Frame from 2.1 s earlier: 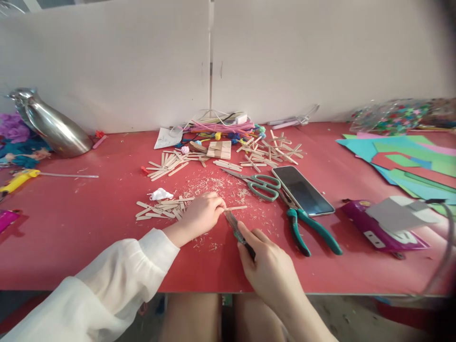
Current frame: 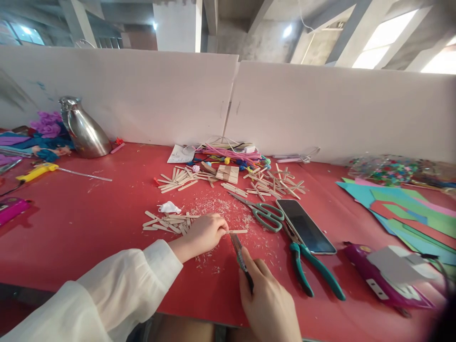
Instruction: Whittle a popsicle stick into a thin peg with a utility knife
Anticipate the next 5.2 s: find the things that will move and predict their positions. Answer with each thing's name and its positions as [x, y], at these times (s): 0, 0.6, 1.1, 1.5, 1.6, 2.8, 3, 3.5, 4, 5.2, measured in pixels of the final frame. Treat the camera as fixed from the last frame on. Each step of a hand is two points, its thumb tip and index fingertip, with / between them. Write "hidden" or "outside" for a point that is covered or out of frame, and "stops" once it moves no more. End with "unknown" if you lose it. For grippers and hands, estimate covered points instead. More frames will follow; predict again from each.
green and black utility knife: [242, 261] [250, 262] [247, 261] [247, 262] [247, 261] [246, 259] [245, 259] [252, 262] [250, 253] [250, 256]
right hand: [248, 270]/[241, 250] [255, 268]/[247, 248] [253, 268]/[242, 249] [252, 270]/[245, 249] [252, 268]/[245, 248] [253, 269]/[244, 246] [252, 270]/[244, 246] [259, 270]/[250, 247] [266, 274]/[248, 246] [261, 267]/[248, 246]

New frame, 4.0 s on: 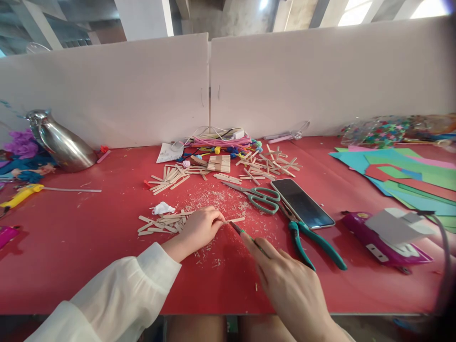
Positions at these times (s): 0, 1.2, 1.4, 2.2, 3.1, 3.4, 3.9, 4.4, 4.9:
green and black utility knife: [247, 240] [248, 244] [248, 247] [252, 250] [245, 245] [253, 249] [247, 270] [213, 229] [250, 201]
wooden popsicle stick: [232, 220] [231, 221] [231, 220] [231, 221] [232, 220] [231, 219] [186, 192] [191, 198] [196, 206]
left hand: [220, 220]/[224, 224] [220, 221]/[224, 225] [220, 221]/[224, 225] [222, 221]/[224, 226] [220, 222]/[225, 224] [216, 221]/[221, 225] [189, 199]/[194, 199] unknown
right hand: [265, 259]/[244, 234] [260, 252]/[245, 233] [256, 252]/[244, 234] [257, 255]/[248, 237] [251, 254]/[242, 237] [254, 258]/[247, 235] [242, 262]/[237, 249] [211, 221]/[208, 208] [237, 200]/[235, 192]

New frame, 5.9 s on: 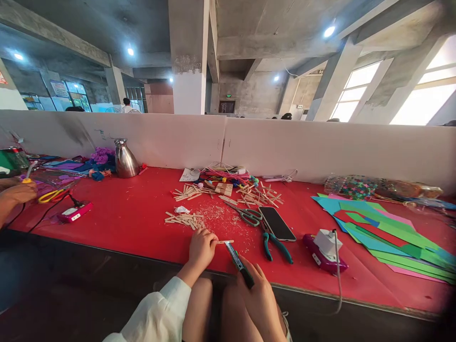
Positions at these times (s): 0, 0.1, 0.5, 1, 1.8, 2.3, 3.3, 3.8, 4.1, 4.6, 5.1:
green and black utility knife: [239, 264] [239, 266] [236, 264] [234, 261] [228, 264] [233, 263] [229, 263] [224, 260] [232, 255] [236, 265] [234, 265]
right hand: [241, 274]/[237, 257] [240, 274]/[235, 257] [239, 273]/[233, 256] [235, 268]/[229, 256] [234, 270]/[231, 258] [236, 268]/[229, 256] [236, 274]/[229, 256] [233, 280]/[222, 274] [243, 271]/[230, 253] [240, 271]/[235, 255] [238, 273]/[234, 255]

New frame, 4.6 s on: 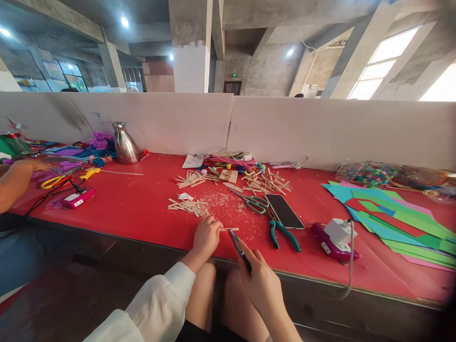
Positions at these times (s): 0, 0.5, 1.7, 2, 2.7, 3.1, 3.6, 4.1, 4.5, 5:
green and black utility knife: [241, 252] [238, 251] [239, 251] [237, 250] [235, 244] [242, 252] [239, 251] [239, 253] [238, 251] [244, 253]

